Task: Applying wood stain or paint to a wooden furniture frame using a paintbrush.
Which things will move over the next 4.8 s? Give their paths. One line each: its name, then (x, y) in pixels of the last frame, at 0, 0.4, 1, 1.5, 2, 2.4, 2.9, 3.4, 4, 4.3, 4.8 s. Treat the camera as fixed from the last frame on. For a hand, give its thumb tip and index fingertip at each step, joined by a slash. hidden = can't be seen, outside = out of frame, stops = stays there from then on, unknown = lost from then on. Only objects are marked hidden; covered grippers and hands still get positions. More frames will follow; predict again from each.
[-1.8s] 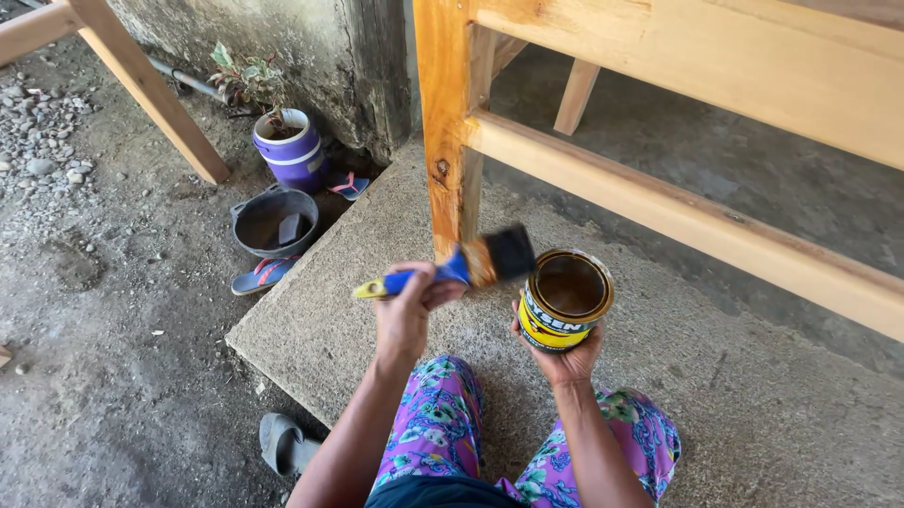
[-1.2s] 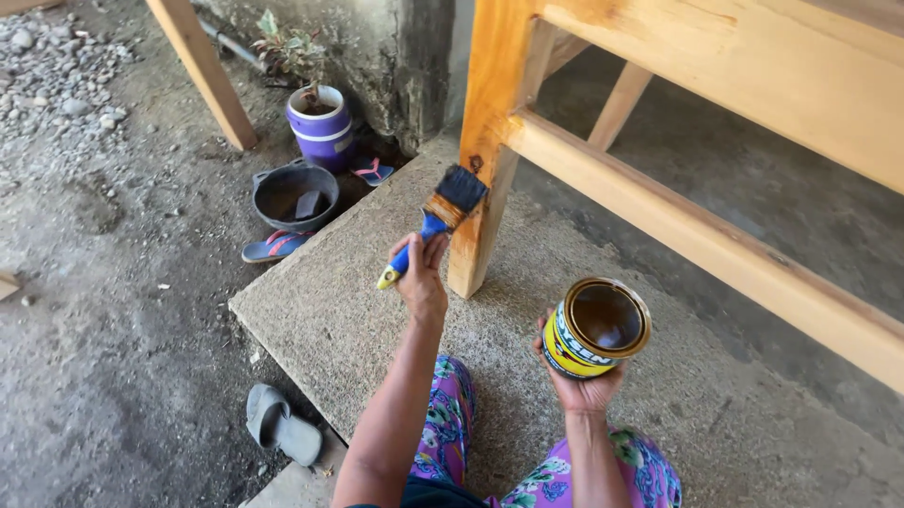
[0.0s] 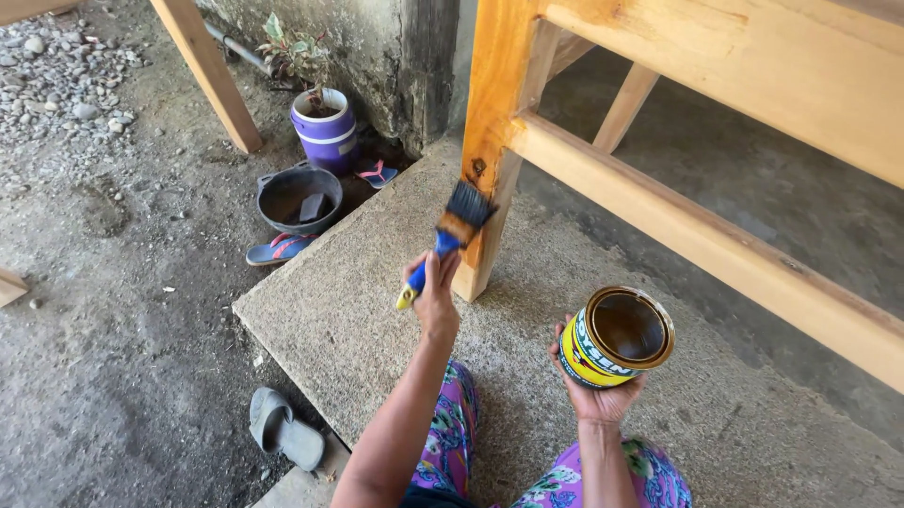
paintbrush with blue and yellow handle: (448, 241) (445, 279) (450, 237) (442, 290) (439, 269) (435, 314) (427, 275) (436, 311) (430, 301) (451, 301) (443, 300)
open yellow can of wood stain: (616, 339) (616, 337) (620, 341) (626, 343) (625, 343) (630, 342) (631, 343) (636, 341) (645, 346) (648, 350) (635, 345)
left hand: (431, 258)/(425, 256) (433, 279)/(429, 282) (436, 251)/(431, 249) (432, 288)/(427, 292) (421, 280)/(421, 276) (429, 312)/(423, 314) (411, 281)/(413, 282) (429, 306)/(425, 308) (418, 300)/(417, 302) (443, 298)/(438, 299) (428, 303)/(435, 301)
right hand: (647, 368)/(603, 312) (650, 363)/(602, 311) (650, 374)/(609, 315) (654, 374)/(611, 316) (653, 375)/(614, 315) (659, 370)/(618, 315) (660, 372)/(615, 313) (668, 371)/(622, 315) (675, 377)/(635, 317) (679, 380)/(642, 323) (669, 379)/(637, 316)

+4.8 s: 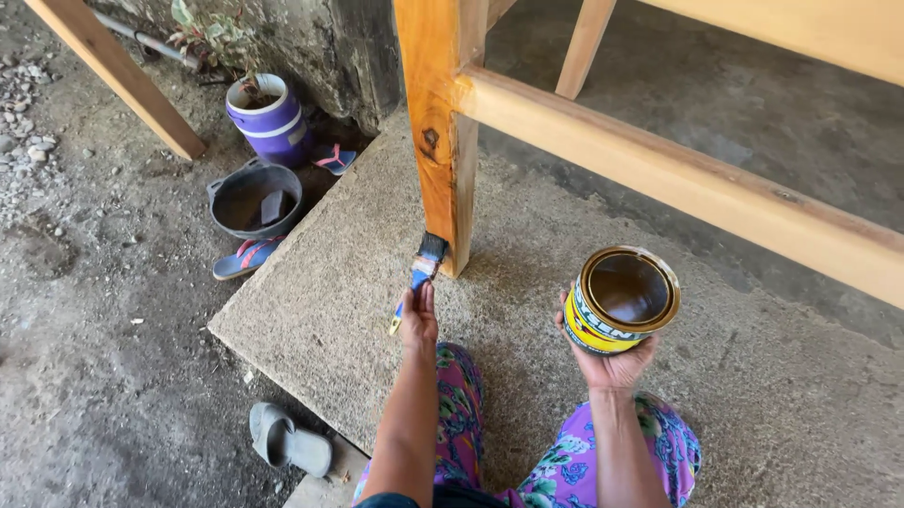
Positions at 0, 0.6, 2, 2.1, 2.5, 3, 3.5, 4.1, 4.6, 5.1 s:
paintbrush with blue and yellow handle: (420, 278) (423, 278) (409, 212) (398, 166) (358, 107) (480, 229) (627, 288) (620, 296) (605, 295) (584, 278)
open yellow can of wood stain: (620, 301) (623, 301) (616, 303) (615, 301) (614, 307) (604, 305) (596, 320) (588, 321) (579, 319) (582, 313)
left hand: (404, 284)/(412, 280) (411, 278)/(408, 278) (394, 213)/(390, 218) (378, 174)/(370, 178) (322, 127)/(317, 125) (468, 222)/(460, 208) (647, 286)/(638, 274) (639, 294)/(623, 278) (624, 294)/(605, 282) (594, 273)/(589, 267)
right hand: (658, 333)/(618, 269) (660, 326)/(622, 273) (654, 328)/(611, 277) (653, 326)/(610, 280) (654, 329)/(614, 279) (655, 331)/(608, 276) (648, 336)/(612, 286) (639, 330)/(607, 288) (633, 328)/(603, 292) (636, 326)/(594, 286)

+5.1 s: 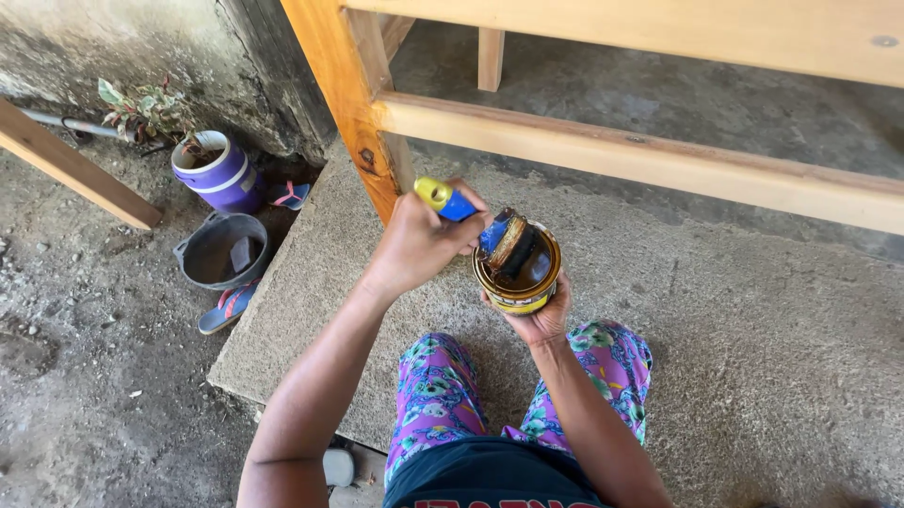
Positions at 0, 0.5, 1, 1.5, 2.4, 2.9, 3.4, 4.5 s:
paintbrush with blue and yellow handle: (480, 227) (468, 246) (497, 240) (504, 244) (486, 218) (512, 247) (502, 250) (462, 258)
open yellow can of wood stain: (517, 268) (521, 259) (516, 266) (521, 267) (519, 264) (526, 257) stops
left hand: (486, 221)/(482, 218) (468, 255)/(466, 237) (510, 236)/(505, 227) (519, 243)/(510, 235) (497, 215)/(490, 208) (509, 258)/(517, 238) (490, 284)/(505, 257) (462, 265)/(457, 251)

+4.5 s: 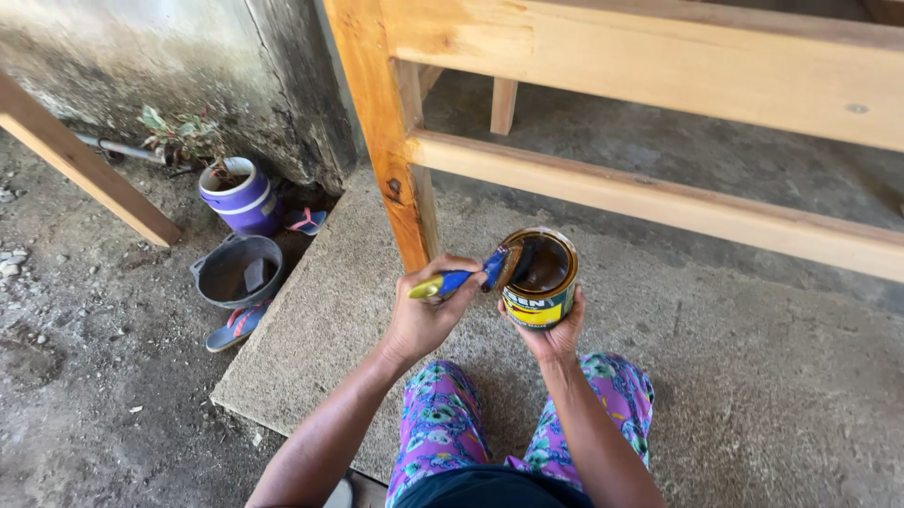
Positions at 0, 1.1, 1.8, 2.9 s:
paintbrush with blue and yellow handle: (480, 275) (410, 93) (627, 138) (511, 156)
open yellow can of wood stain: (537, 278) (551, 283) (566, 320) (565, 312)
left hand: (480, 282)/(476, 269) (390, 113)/(379, 111) (634, 182)/(641, 157) (503, 177)/(488, 181)
right hand: (582, 288)/(543, 262) (594, 291)/(549, 265) (599, 310)/(569, 290) (602, 320)/(562, 294)

